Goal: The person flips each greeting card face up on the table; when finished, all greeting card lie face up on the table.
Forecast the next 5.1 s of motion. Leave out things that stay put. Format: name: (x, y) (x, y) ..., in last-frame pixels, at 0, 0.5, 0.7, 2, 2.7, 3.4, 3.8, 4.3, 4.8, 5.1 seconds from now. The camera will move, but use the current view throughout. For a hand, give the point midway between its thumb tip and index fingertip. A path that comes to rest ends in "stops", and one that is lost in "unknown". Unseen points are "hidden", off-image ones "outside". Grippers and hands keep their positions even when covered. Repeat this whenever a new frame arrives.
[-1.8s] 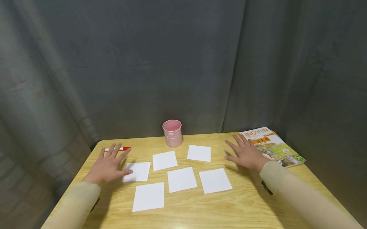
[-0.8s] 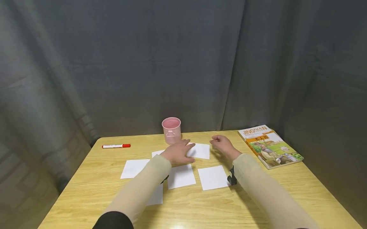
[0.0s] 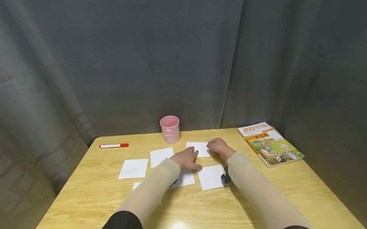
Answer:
greeting card with pink carnations: (198, 149) (198, 148) (197, 149) (198, 144) (196, 156) (193, 136) (197, 142) (198, 147) stops
left hand: (203, 161) (201, 160) (199, 158) (187, 143) (193, 147) (187, 144) (185, 145) (191, 158) (192, 155) (180, 152)
right hand: (211, 146) (211, 146) (210, 148) (212, 142) (205, 147) (206, 145) (211, 142) (212, 146) (211, 145) (199, 143)

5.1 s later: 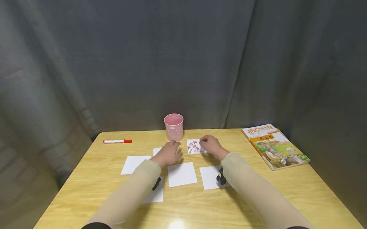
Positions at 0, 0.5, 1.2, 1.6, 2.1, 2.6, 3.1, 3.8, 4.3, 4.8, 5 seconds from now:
greeting card with red calligraphy: (158, 151) (158, 151) (166, 155) (166, 154) (166, 153) (168, 151) (167, 149) (169, 161) (169, 143) (170, 151) (170, 151)
left hand: (183, 150) (169, 157) (172, 162) (170, 162) (169, 158) (156, 152) (157, 147) (168, 148) (157, 142) (158, 150) (166, 155)
right hand: (202, 143) (181, 147) (175, 151) (174, 150) (176, 150) (181, 148) (182, 145) (177, 150) (179, 151) (182, 148) (182, 149)

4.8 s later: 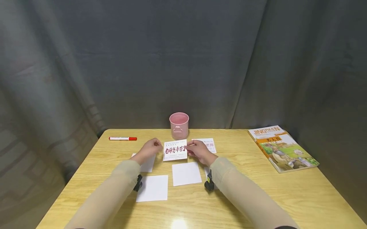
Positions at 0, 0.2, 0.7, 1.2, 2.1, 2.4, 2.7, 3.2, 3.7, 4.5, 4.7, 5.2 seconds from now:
greeting card with sunflowers: (146, 165) (146, 165) (146, 165) (146, 165) (146, 165) (146, 165) (147, 168) (147, 162) (156, 153) (158, 156) (157, 168) (157, 151)
left hand: (163, 149) (171, 154) (174, 157) (175, 159) (136, 158) (141, 166) (143, 168) (145, 165) (144, 154) (146, 150) (153, 153) (143, 148)
right hand: (187, 148) (187, 149) (187, 147) (187, 149) (161, 157) (156, 161) (153, 161) (154, 157) (164, 155) (170, 154) (167, 157) (168, 159)

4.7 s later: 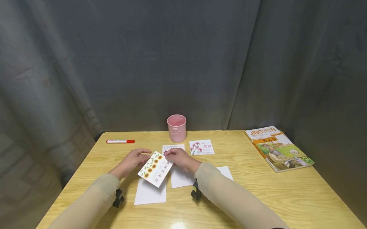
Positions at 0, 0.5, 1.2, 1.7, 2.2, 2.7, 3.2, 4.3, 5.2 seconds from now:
greeting card with sunflowers: (155, 169) (155, 151) (148, 165) (143, 163) (139, 164) stops
greeting card with sunflowers: (181, 177) (181, 177) (181, 177) (181, 177) (181, 177) (181, 177) (189, 173) (185, 161) (183, 159)
left hand: (151, 155) (141, 150) (146, 163) (146, 169) (147, 165) (183, 172) (189, 185) (171, 160) (170, 154)
right hand: (165, 159) (166, 161) (158, 162) (155, 164) (184, 155) (201, 163) (196, 166) (199, 158) (197, 157)

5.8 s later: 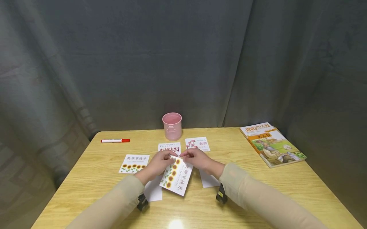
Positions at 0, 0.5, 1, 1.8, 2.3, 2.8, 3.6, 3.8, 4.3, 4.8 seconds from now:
greeting card with sunflowers: (177, 176) (177, 149) (179, 166) (178, 168) (173, 166) stops
greeting card with plum blossoms: (209, 180) (209, 180) (209, 180) (209, 180) (209, 180) (209, 180) (216, 171) (214, 161) (213, 158) (212, 169)
left hand: (177, 159) (164, 151) (174, 166) (183, 180) (183, 180) (204, 177) (210, 179) (202, 164) (200, 158) (200, 155)
right hand: (184, 160) (191, 155) (191, 163) (192, 163) (212, 159) (232, 164) (228, 167) (228, 159) (228, 153) (220, 158)

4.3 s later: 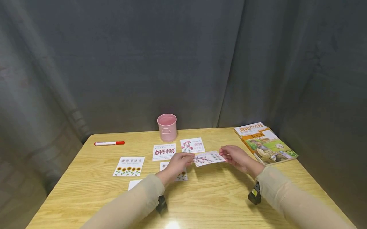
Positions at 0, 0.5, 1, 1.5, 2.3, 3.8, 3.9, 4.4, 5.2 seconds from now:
greeting card with plum blossoms: (209, 158) (208, 169) (208, 166) (200, 150) (204, 165) stops
white greeting card: (134, 184) (134, 184) (134, 184) (134, 184) (134, 184) (134, 184) (146, 191) (145, 188) (165, 162)
left hand: (196, 158) (196, 156) (197, 158) (187, 155) (197, 180) (150, 198) (150, 197) (150, 191) (152, 159)
right hand: (223, 153) (215, 158) (211, 159) (217, 154) (217, 164) (161, 188) (159, 189) (156, 187) (182, 163)

